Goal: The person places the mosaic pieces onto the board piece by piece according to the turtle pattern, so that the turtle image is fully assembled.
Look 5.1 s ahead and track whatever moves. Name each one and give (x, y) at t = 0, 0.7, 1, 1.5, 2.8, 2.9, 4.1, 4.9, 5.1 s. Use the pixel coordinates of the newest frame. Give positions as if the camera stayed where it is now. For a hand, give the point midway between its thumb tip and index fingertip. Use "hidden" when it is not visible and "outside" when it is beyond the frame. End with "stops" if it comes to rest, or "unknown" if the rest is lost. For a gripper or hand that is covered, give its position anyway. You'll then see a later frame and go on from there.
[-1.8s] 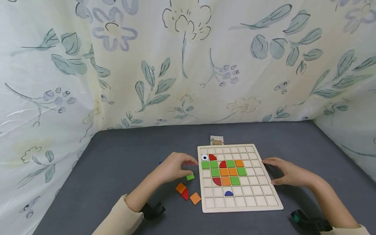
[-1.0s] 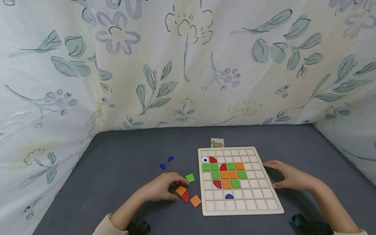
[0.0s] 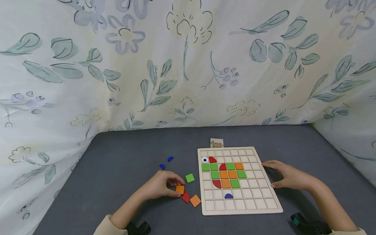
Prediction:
orange square tile: (180, 190) (178, 186) (186, 180) (214, 175) (244, 181) stops
left hand: (184, 192) (183, 187) (190, 182) (218, 177) (249, 185) (249, 185) (201, 173) (188, 187) (190, 198)

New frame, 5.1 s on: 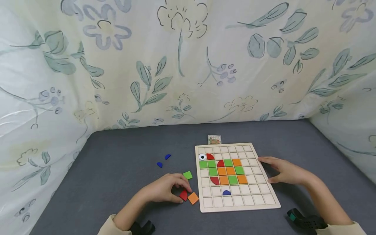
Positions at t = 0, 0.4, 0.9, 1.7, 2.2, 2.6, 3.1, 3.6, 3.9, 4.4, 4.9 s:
red quarter-circle tile: (184, 195) (184, 195) (184, 192) (195, 173) (226, 163) (246, 161) stops
left hand: (189, 198) (189, 198) (189, 195) (201, 176) (233, 165) (251, 164) (252, 165) (252, 164) (242, 160) (208, 165) (198, 191)

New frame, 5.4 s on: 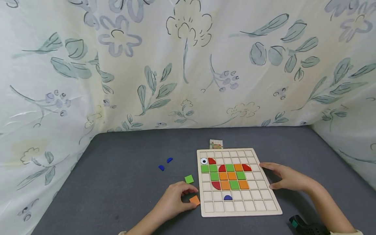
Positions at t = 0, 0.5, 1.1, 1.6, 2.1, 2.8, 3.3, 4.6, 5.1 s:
orange square tile: (195, 201) (195, 201) (190, 194) (204, 183) (235, 174) (249, 175) stops
left hand: (199, 201) (199, 203) (195, 196) (208, 185) (240, 175) (254, 178) (256, 179) (207, 166) (194, 169)

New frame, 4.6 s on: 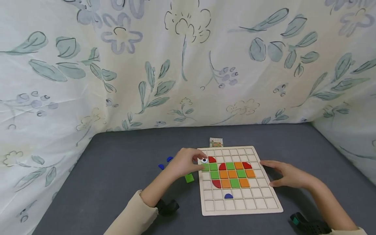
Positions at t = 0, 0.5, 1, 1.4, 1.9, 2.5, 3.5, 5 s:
green square tile: (189, 178) (189, 178) (189, 178) (190, 179) (190, 178) (190, 178) (198, 173) (252, 178)
left hand: (207, 164) (193, 167) (194, 179) (194, 182) (194, 181) (194, 181) (202, 175) (256, 181)

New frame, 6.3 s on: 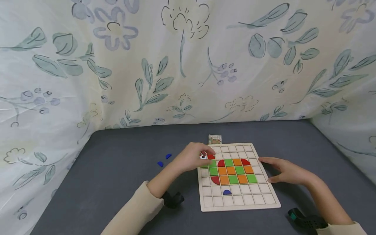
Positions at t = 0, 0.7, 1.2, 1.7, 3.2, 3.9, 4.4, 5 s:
blue semicircle tile: (160, 164) (160, 164) (160, 164) (162, 165) (241, 186) (247, 191) stops
left hand: (215, 159) (165, 161) (163, 165) (164, 166) (245, 188) (250, 195) (239, 178) (185, 156)

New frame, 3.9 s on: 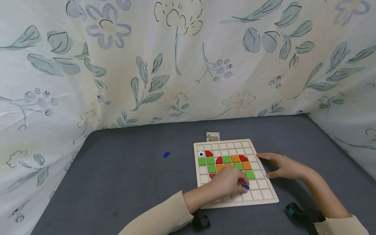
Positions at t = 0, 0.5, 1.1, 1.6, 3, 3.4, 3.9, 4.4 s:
blue semicircle tile: (166, 154) (166, 154) (166, 154) (166, 154) (170, 153) (188, 152) (224, 158) (252, 164)
left hand: (249, 191) (237, 174) (183, 154) (169, 156) (173, 154) (191, 152) (229, 159) (256, 165)

